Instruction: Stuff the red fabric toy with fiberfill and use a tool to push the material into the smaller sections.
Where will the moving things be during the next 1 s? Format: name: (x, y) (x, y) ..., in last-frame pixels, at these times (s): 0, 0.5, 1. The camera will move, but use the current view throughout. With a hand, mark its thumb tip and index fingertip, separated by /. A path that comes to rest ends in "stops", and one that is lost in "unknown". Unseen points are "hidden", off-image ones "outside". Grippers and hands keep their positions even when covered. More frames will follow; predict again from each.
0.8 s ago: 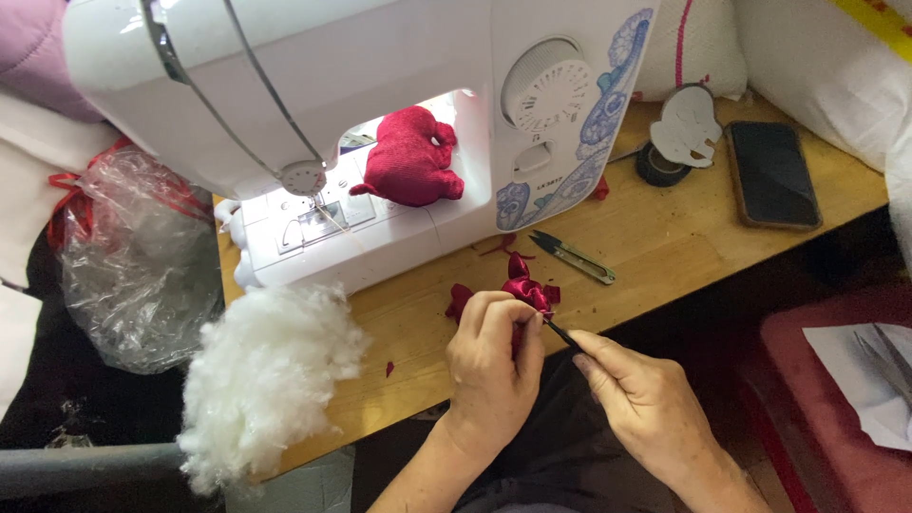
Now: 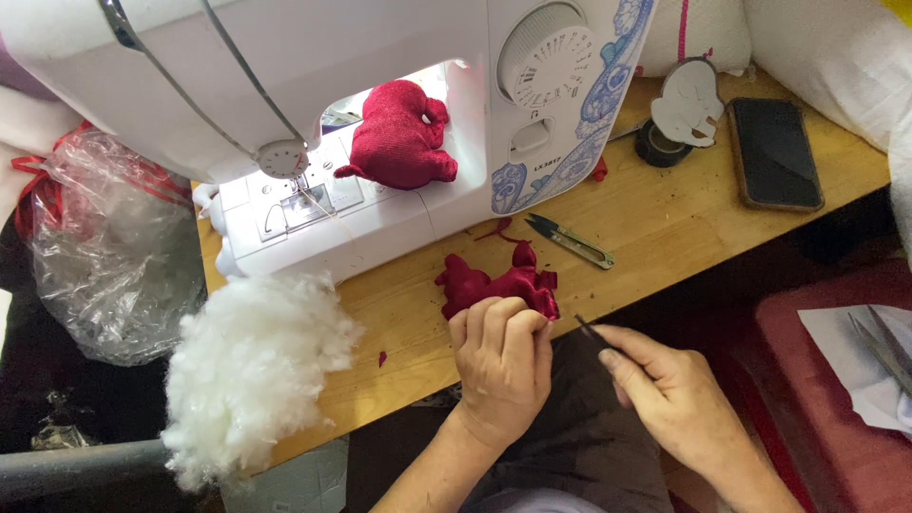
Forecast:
right hand: (605, 362)/(583, 332) (596, 370)/(574, 342) (593, 375)/(569, 323)

